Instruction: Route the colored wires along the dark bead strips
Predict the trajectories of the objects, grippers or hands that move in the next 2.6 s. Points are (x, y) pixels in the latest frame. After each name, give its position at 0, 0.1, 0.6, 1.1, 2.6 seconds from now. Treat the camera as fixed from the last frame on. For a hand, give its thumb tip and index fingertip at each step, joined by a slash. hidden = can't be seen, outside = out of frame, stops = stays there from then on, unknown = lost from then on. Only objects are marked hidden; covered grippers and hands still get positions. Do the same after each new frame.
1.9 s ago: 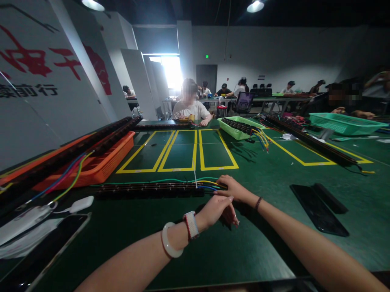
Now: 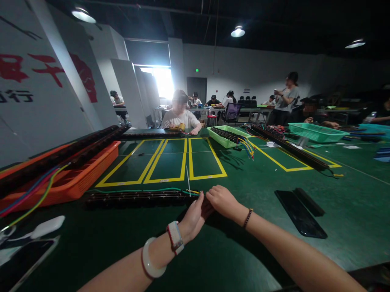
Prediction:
bundle of colored wires: (195, 193) (194, 194) (193, 195) (193, 195) (204, 199)
right hand: (209, 198)/(209, 201) (209, 199)/(208, 200) (208, 204)/(205, 202) (205, 205)/(206, 204) (209, 183)/(210, 187)

